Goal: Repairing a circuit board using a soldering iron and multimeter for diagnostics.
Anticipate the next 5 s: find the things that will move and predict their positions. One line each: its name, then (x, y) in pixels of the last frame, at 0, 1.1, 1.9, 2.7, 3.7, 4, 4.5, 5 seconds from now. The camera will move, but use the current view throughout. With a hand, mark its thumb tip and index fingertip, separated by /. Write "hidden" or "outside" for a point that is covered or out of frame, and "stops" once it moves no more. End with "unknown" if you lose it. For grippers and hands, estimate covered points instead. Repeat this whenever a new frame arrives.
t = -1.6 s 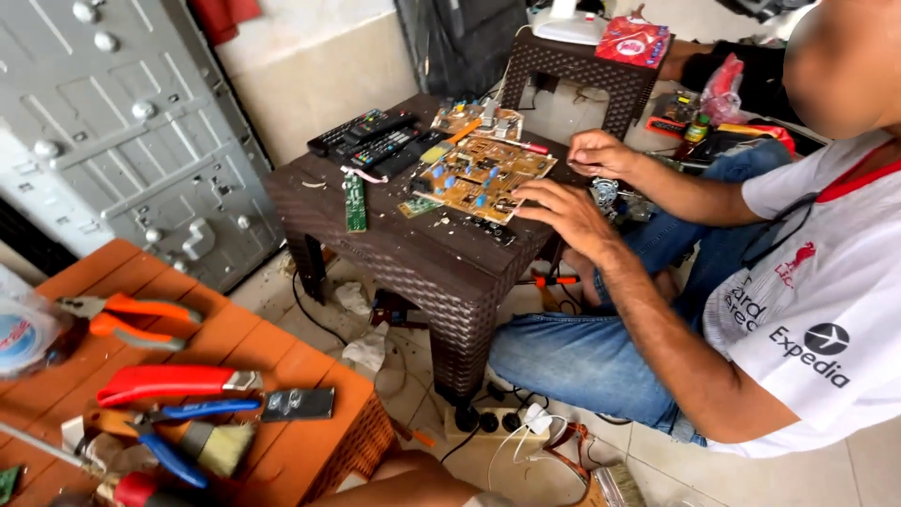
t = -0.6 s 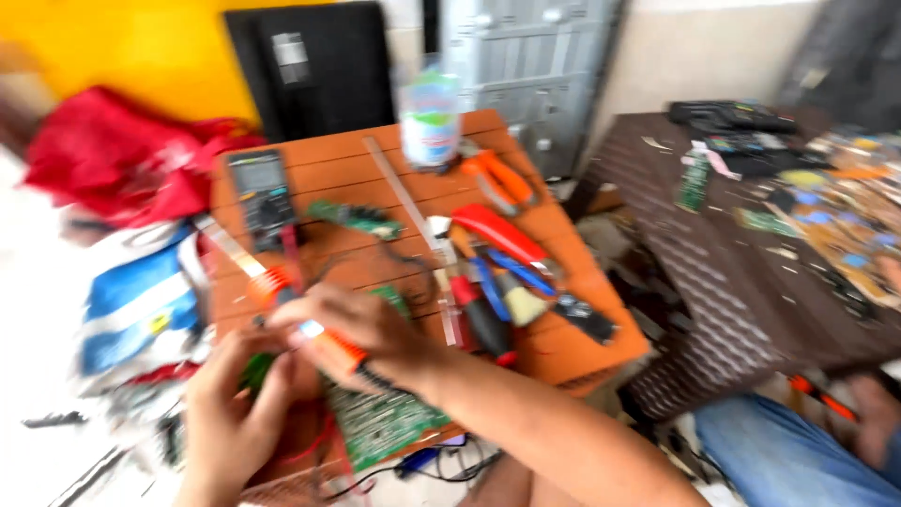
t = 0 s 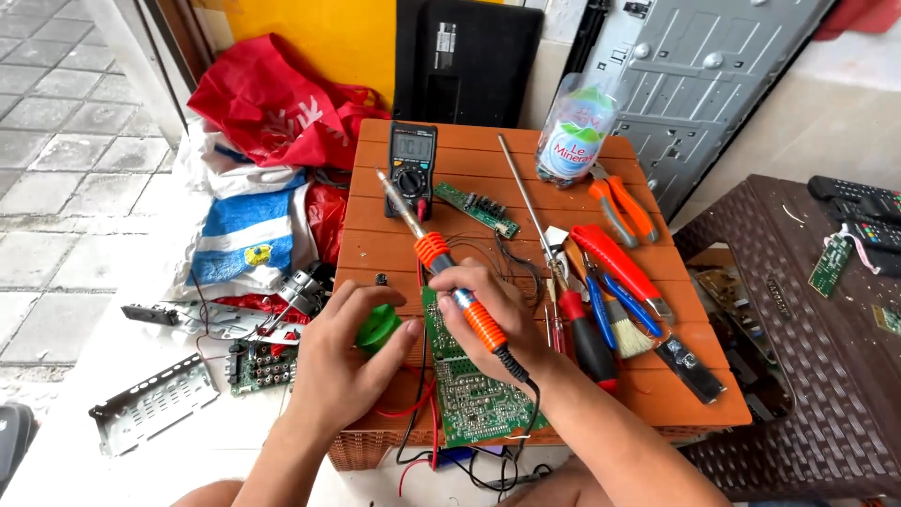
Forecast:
orange soldering iron: (445, 273) (494, 279) (482, 288) (479, 290) (477, 290) (476, 289) (482, 288) (488, 283)
green solder spool: (374, 327) (341, 303) (341, 305) (343, 306) (346, 303) (346, 301) (342, 301) (341, 288)
left hand: (416, 323)/(402, 308) (360, 297)/(351, 291) (360, 296)/(352, 288) (360, 297)/(351, 289) (364, 294)/(353, 285) (365, 293)/(354, 284) (363, 290)/(354, 286) (361, 281)/(358, 274)
right hand: (440, 304)/(433, 288) (511, 263)/(497, 271) (498, 274)/(486, 279) (494, 276)/(481, 281) (492, 275)/(479, 280) (491, 276)/(479, 281) (498, 274)/(484, 279) (504, 266)/(490, 272)

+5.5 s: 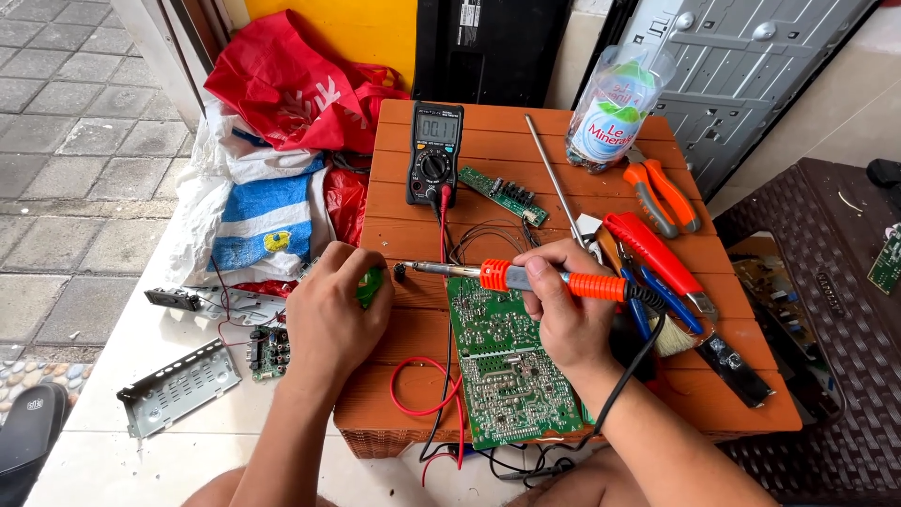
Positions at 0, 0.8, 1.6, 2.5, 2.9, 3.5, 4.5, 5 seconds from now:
green solder spool: (369, 286) (373, 287) (376, 287) (379, 286) (375, 286) (371, 286) (358, 281) (371, 311)
left hand: (387, 277)/(382, 267) (387, 277)/(384, 269) (389, 277)/(384, 269) (392, 276)/(388, 268) (390, 276)/(384, 268) (390, 278)/(383, 270) (382, 272)/(371, 262) (400, 328)/(364, 265)

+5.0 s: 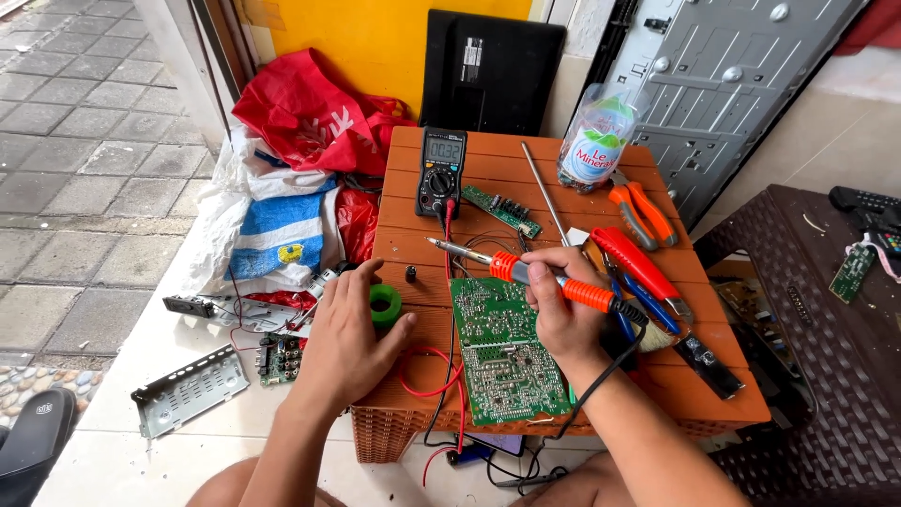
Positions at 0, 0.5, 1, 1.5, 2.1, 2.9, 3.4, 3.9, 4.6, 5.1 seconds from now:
green solder spool: (383, 303) (376, 279) stops
left hand: (409, 318)/(378, 263) (387, 291)/(362, 263) stops

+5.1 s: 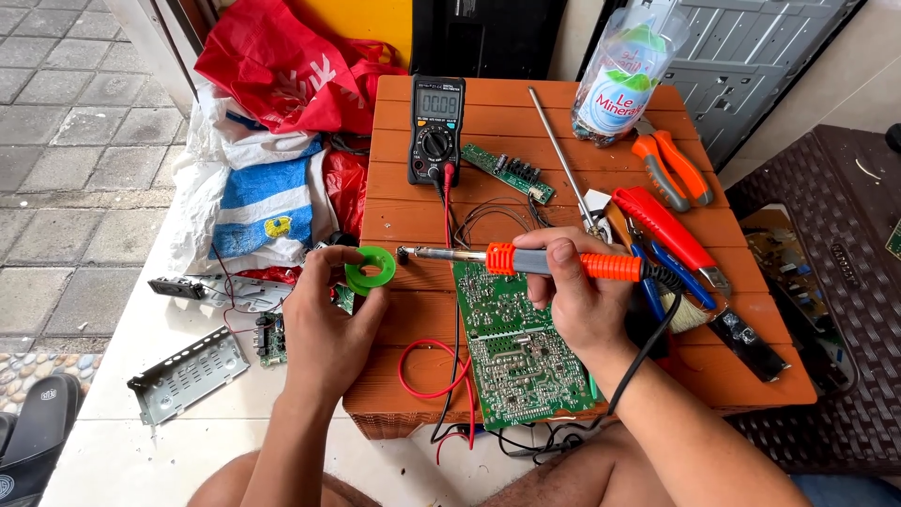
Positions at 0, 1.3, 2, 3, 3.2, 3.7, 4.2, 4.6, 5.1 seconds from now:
orange soldering iron: (522, 261) (523, 262) (522, 259) (521, 261) (522, 261) (541, 257) (580, 232) (523, 306) (225, 400)
green solder spool: (370, 269) (371, 269) (370, 266) (374, 267) (375, 267) (378, 281) (395, 307) stops
left hand: (377, 279)/(354, 262) (382, 279)/(357, 262) (379, 279)/(356, 261) (385, 278)/(360, 260) (386, 277)/(361, 259) (389, 299)/(370, 276) (417, 342)/(388, 288) (430, 424)/(435, 388) (310, 436)/(331, 398)
right hand: (558, 238)/(520, 241) (554, 241)/(519, 243) (551, 241)/(518, 243) (551, 242)/(517, 245) (552, 242)/(517, 245) (576, 244)/(531, 241) (566, 239)/(544, 211) (512, 344)/(512, 275) (351, 434)/(340, 403)

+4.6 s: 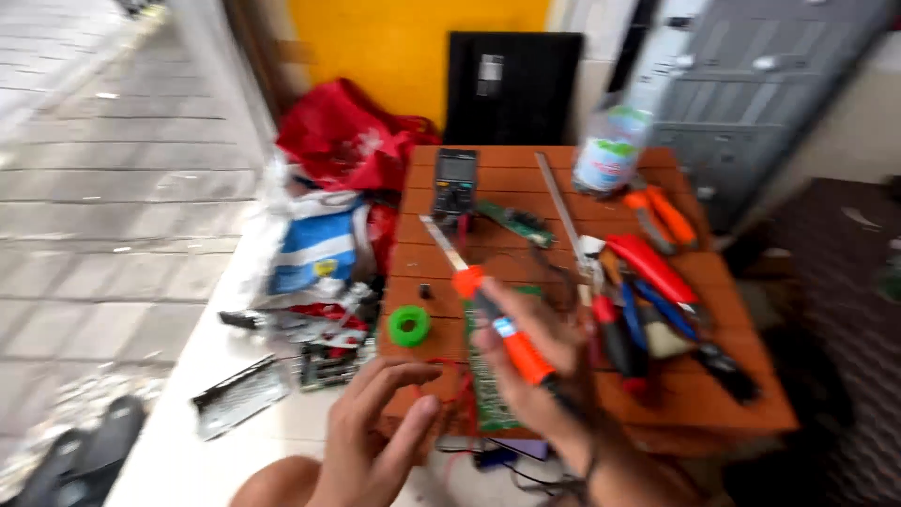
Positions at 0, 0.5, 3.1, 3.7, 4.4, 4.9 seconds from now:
orange soldering iron: (486, 304) (277, 384) hidden (234, 450) stops
thin red and black wire: (285, 311) (285, 311) (262, 219) (357, 422) (525, 446) (535, 364)
left hand: (424, 397)/(431, 376) (337, 416)/(355, 391) (217, 229)/(232, 230) (222, 355)/(250, 351) (451, 476)/(469, 455) (397, 425)/(415, 413)
right hand: (480, 333)/(483, 286) (369, 424)/(362, 396) unknown

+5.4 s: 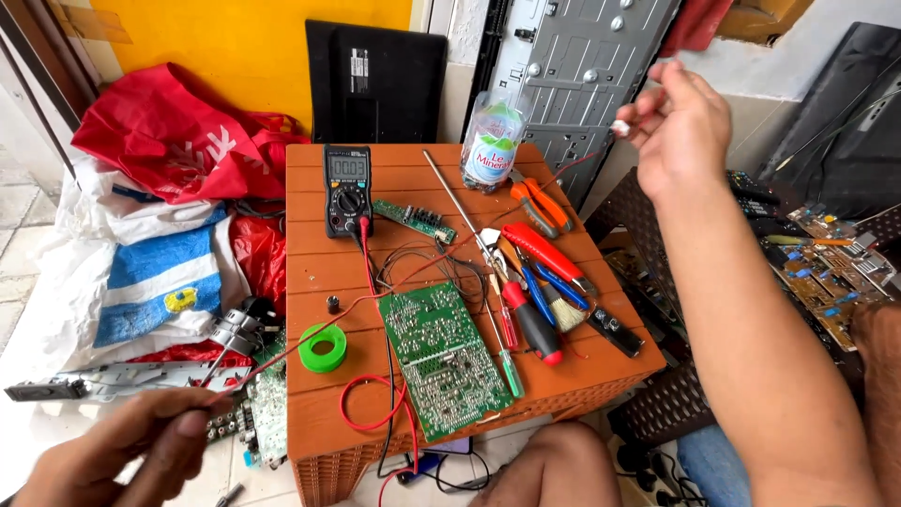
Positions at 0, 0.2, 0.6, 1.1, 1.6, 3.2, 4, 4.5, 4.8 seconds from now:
thin red and black wire: (436, 258) (402, 228) (382, 326) (426, 307) (478, 286) (469, 264) (461, 211) (474, 196) (475, 189)
blue-handled wire cutters: (542, 284) (542, 284) (542, 284) (542, 284) (548, 282) (576, 167) (504, 177) (503, 198) (496, 200)
left hand: (197, 420)/(222, 407) (135, 396)/(153, 368) (232, 423)/(239, 377) (289, 360)/(287, 319) (403, 244)/(417, 238) (472, 171)/(479, 171) (459, 171)/(469, 166) stops
right hand: (669, 68)/(650, 73) (597, 71)/(586, 74) (486, 168)/(489, 144) outside (572, 297)/(563, 288) (574, 136)/(564, 153) (490, 202)/(519, 170) (482, 205)/(505, 227) (488, 194)/(493, 220)

